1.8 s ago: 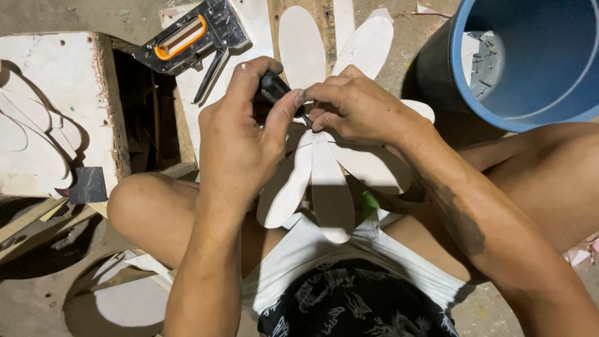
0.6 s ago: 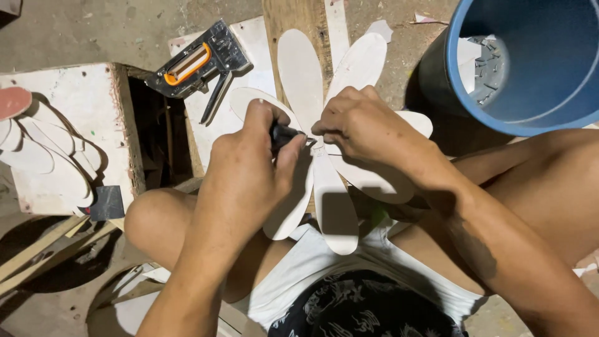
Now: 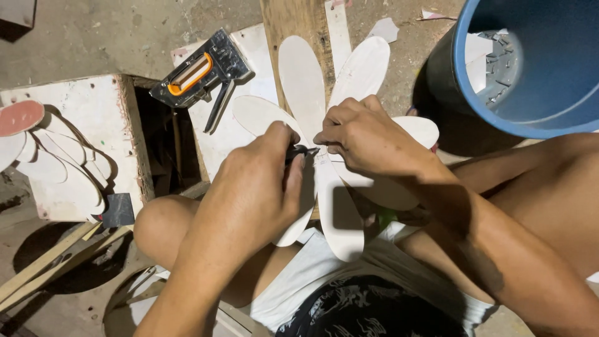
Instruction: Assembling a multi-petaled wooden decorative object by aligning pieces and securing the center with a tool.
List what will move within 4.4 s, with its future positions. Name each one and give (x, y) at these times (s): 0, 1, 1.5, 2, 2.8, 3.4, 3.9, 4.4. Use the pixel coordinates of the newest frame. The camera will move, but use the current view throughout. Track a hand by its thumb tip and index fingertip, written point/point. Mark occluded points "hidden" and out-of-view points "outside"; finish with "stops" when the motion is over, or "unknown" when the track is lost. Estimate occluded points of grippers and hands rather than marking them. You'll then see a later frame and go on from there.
white wooden petal flower: (323, 153) (323, 152) (320, 154) (321, 149) (317, 149) (322, 134) stops
black-handled screwdriver: (298, 153) (300, 152) (301, 149) (309, 153) (318, 151) (335, 129) (315, 141) (297, 152)
left hand: (299, 159)/(285, 160) (302, 160)/(297, 160) (308, 161)/(302, 129) (279, 211)/(306, 172) (296, 207)/(303, 170) (334, 156)/(326, 147) (317, 126)/(328, 133) (309, 132)/(314, 134)
right hand: (332, 146)/(318, 141) (330, 140)/(315, 139) (336, 159)/(318, 153) (328, 159)/(330, 156) (324, 156)/(323, 155) (332, 148)/(324, 148) (327, 146)/(327, 153) (315, 142)/(325, 147)

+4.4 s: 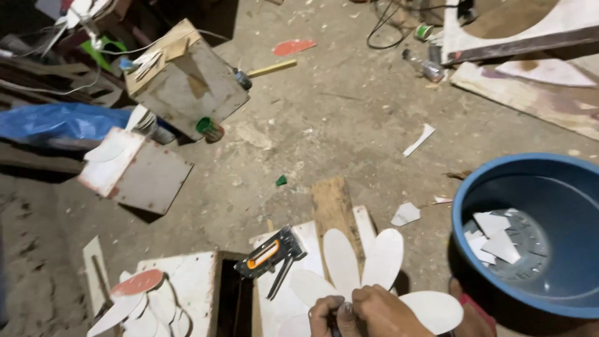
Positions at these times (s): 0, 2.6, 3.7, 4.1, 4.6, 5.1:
white wooden petal flower: (356, 303) (352, 299) (357, 309) (357, 311) (355, 310) (355, 316)
black-handled screwdriver: (334, 321) hidden (346, 315) (341, 321) (342, 317) (350, 310)
left hand: (342, 304)/(347, 306) (324, 310)/(325, 330) (352, 326)/(339, 333) outside outside outside
right hand: (351, 312)/(361, 317) (352, 315)/(366, 318) (365, 315)/(363, 325) (358, 318)/(361, 325) (367, 311)/(368, 321) (357, 316)/(358, 318)

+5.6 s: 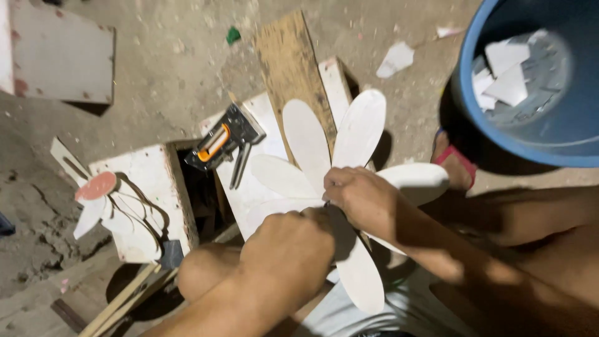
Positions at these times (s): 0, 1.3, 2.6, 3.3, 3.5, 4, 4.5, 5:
white wooden petal flower: (329, 199) (354, 166) (333, 188) (333, 194) (331, 192) (329, 193) (331, 190) (331, 186)
black-handled screwdriver: (323, 209) hidden hidden (293, 215) (292, 216) (289, 217) hidden hidden
right hand: (336, 203)/(333, 205) (360, 175)/(361, 180) (341, 190)/(331, 194) (333, 202)/(327, 188) (336, 201)/(327, 185) (335, 203)/(322, 177) (345, 199)/(324, 179) (337, 201)/(325, 183)

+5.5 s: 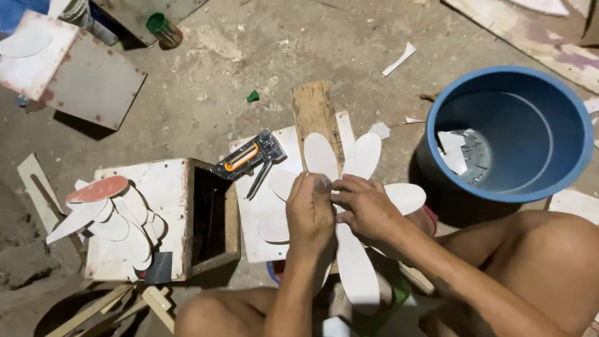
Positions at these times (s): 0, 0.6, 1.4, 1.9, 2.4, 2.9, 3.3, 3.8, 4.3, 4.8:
black-handled screwdriver: hidden (315, 167) (324, 193) (322, 201) (330, 206) (340, 206) (330, 197) (318, 187) (325, 208) (333, 213)
left hand: (321, 178)/(328, 193) (329, 173)/(320, 176) (340, 189)/(318, 191) (332, 200)/(324, 190) (327, 187)/(334, 211) (327, 182)/(340, 209) (345, 175)/(318, 186) (334, 186)/(314, 181) (326, 190)/(305, 190) (336, 200)/(318, 190)
right hand: (336, 221)/(332, 203) (337, 208)/(334, 203) (338, 217)/(339, 213) (338, 220)/(335, 208) (341, 218)/(336, 207) (343, 216)/(341, 210) (344, 219)/(343, 209) (340, 221)/(336, 206) (337, 223)/(333, 206) (339, 222)/(332, 208)

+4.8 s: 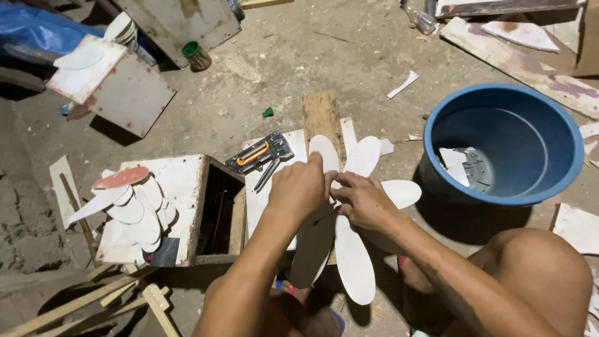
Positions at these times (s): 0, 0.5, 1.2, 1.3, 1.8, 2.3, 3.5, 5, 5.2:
black-handled screwdriver: (329, 193) (331, 192) (333, 190) (332, 190) (327, 189) (327, 178) (328, 192) (324, 197) (321, 197)
left hand: (333, 180)/(318, 173) (331, 185)/(327, 165) (337, 158)/(335, 187) (332, 153)/(336, 172) (326, 160)/(325, 189) (333, 177)/(327, 170) (329, 228)/(323, 196) (339, 218)/(333, 205) (339, 218)/(333, 204)
right hand: (336, 211)/(331, 199) (337, 210)/(332, 198) (343, 211)/(338, 201) (343, 210)/(339, 201) (338, 210)/(332, 197) (340, 210)/(332, 197) (340, 185)/(327, 180) (332, 189)/(328, 183) (325, 191)/(323, 181)

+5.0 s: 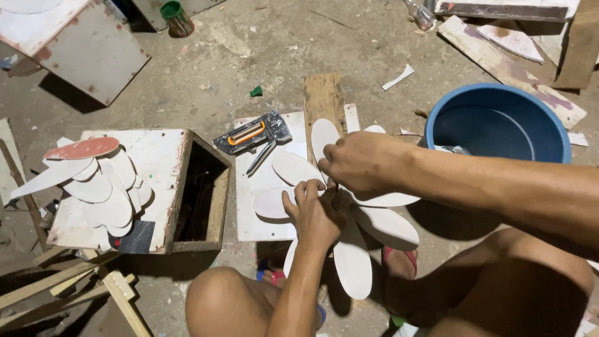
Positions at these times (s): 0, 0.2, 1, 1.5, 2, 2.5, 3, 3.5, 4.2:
right hand: (343, 174)/(337, 168) (337, 176)/(334, 165) (329, 175)/(335, 166) (327, 172)/(325, 163) (330, 178)/(326, 163) (336, 173)/(326, 166) (331, 168)/(333, 160) (327, 171)/(319, 159) (321, 166)/(337, 159)

